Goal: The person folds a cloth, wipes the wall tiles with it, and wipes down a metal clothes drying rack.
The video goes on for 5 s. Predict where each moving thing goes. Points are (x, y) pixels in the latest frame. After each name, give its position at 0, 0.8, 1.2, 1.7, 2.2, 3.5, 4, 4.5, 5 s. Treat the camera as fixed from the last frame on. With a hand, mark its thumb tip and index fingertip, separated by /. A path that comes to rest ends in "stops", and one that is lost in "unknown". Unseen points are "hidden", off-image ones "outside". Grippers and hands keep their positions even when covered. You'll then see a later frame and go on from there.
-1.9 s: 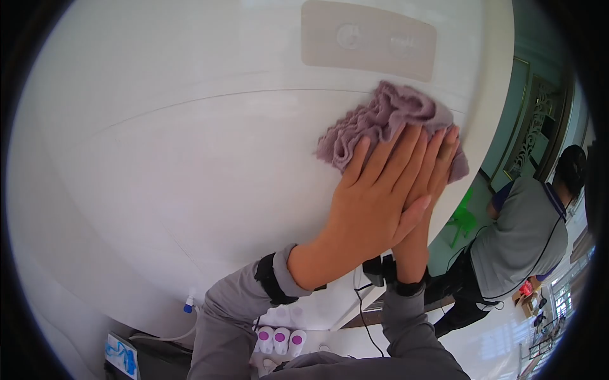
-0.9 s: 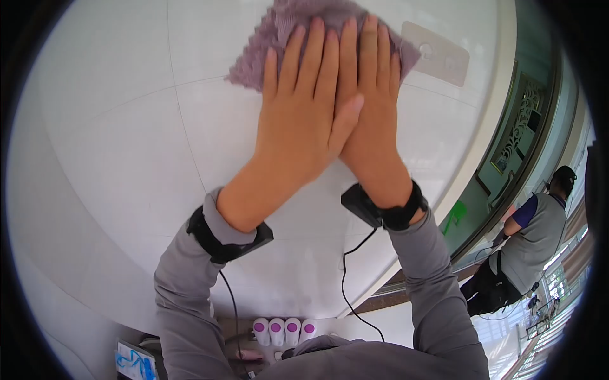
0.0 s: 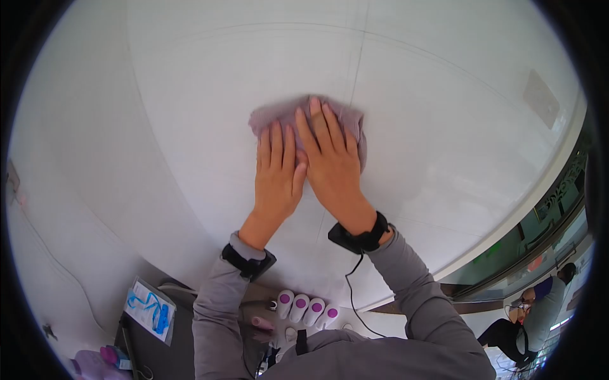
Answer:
purple cleaning cloth: (306, 128) (315, 241) (349, 280) (311, 378) outside hidden hidden hidden hidden
left hand: (303, 162)/(287, 128) (298, 253)/(283, 230) (344, 297)/(337, 296) outside outside unknown
right hand: (303, 147)/(301, 113) (318, 250)/(311, 233) (349, 284)/(339, 278) (313, 374)/(306, 376) outside unknown

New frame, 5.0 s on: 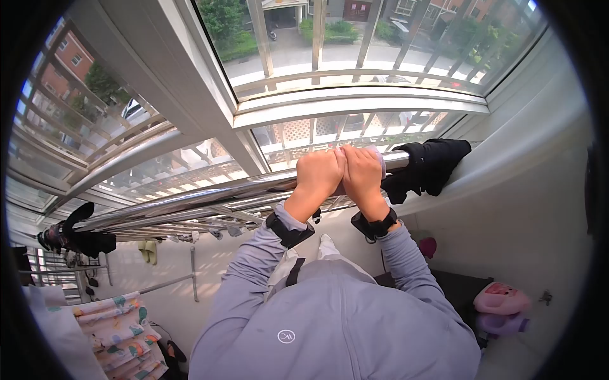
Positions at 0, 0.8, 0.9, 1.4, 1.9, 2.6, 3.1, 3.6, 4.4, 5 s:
purple cleaning cloth: (343, 166) (259, 182) (262, 183) (367, 161) (362, 168) (302, 178) (234, 189) (318, 177) (277, 180) (375, 164)
left hand: (338, 152)/(330, 161) (257, 195)/(245, 176) (268, 207)/(247, 181) (370, 167)/(355, 158) (359, 143)/(350, 153) (292, 151)/(287, 160) (213, 178)/(217, 184) (314, 198)/(310, 169) (269, 186)/(267, 171) (368, 166)/(369, 151)
right hand: (341, 153)/(343, 153) (251, 183)/(253, 172) (258, 192)/(254, 174) (363, 155)/(365, 152) (360, 144)/(367, 147) (299, 154)/(308, 157) (221, 179)/(232, 181) (330, 188)/(318, 167) (276, 188)/(271, 169) (374, 165)/(377, 151)

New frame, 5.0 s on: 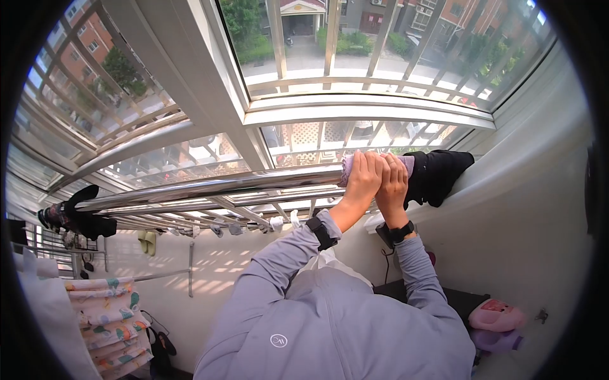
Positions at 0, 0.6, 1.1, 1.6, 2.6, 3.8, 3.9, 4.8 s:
purple cleaning cloth: (378, 168) (366, 168) (240, 184) (191, 188) (172, 188) (152, 197) stops
left hand: (371, 169)/(372, 154) (356, 172)/(356, 154) (233, 186)/(231, 176) (187, 193)/(184, 179) (172, 196)/(169, 181) (146, 209)/(149, 190) (142, 209)/(150, 191) (143, 210)/(149, 197)
right hand: (376, 169)/(380, 155) (353, 168)/(363, 154) (238, 185)/(233, 168) (192, 197)/(179, 174) (169, 193)/(166, 176) (152, 206)/(150, 188) (151, 209)/(153, 188) (150, 210)/(157, 193)

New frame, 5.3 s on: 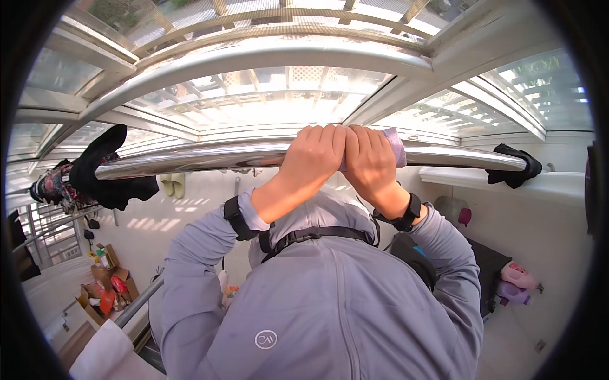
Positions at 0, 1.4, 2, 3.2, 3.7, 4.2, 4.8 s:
purple cleaning cloth: (354, 148) (167, 156) (134, 163) (220, 154) (347, 152) (359, 152) (359, 149)
left hand: (330, 155)/(333, 137) (158, 169)/(149, 153) (125, 171)/(114, 155) (212, 162)/(203, 148) (333, 159)/(335, 139) (348, 173)/(338, 152) (349, 172)/(342, 155)
right hand: (348, 149)/(349, 132) (160, 162)/(156, 151) (125, 166)/(121, 155) (215, 155)/(212, 146) (339, 163)/(348, 138) (374, 177)/(372, 152) (370, 175)/(366, 148)

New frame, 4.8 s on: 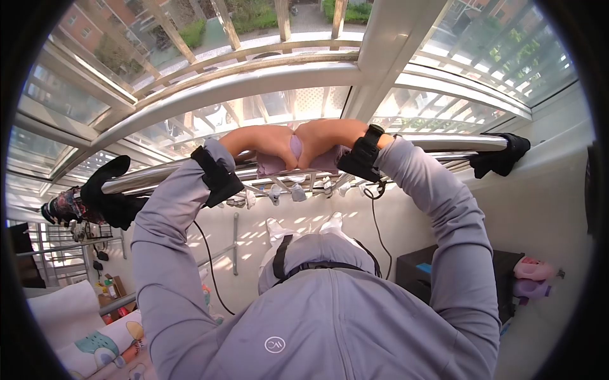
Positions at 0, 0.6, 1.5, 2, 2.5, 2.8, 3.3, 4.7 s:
purple cleaning cloth: (297, 151) (316, 151) (379, 144) (377, 144) (328, 152) (269, 153) (191, 165) (191, 166)
left hand: (288, 171)/(287, 161) (301, 152)/(303, 133) (367, 162)/(366, 143) (366, 163)/(361, 140) (311, 155)/(320, 134) (251, 160)/(250, 140) (180, 169)/(171, 155) (181, 171)/(178, 154)
right hand: (306, 171)/(307, 152) (320, 156)/(313, 135) (383, 161)/(379, 131) (371, 160)/(375, 129) (322, 151)/(325, 132) (264, 155)/(258, 140) (186, 169)/(183, 160) (188, 169)/(184, 164)

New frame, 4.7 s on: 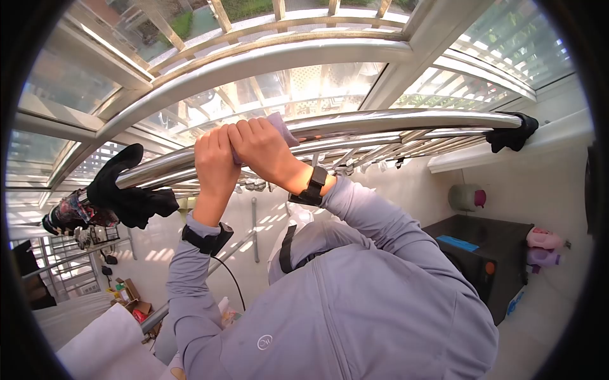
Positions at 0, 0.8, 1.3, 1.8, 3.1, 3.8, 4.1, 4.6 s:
purple cleaning cloth: (247, 140) (402, 120) (475, 120) (484, 120) (489, 118) (511, 125) (488, 148) (467, 134)
left hand: (231, 147)/(230, 127) (383, 125)/(391, 107) (459, 122)/(467, 104) (472, 118)/(480, 107) (480, 119)/(487, 107) (511, 129)/(518, 121) (487, 150)/(494, 138) (465, 142)/(467, 126)
right hand: (245, 143)/(241, 137) (397, 120)/(401, 105) (468, 124)/(478, 107) (482, 118)/(490, 114) (490, 122)/(494, 110) (503, 126)/(513, 121) (483, 156)/(492, 139) (467, 139)/(468, 127)

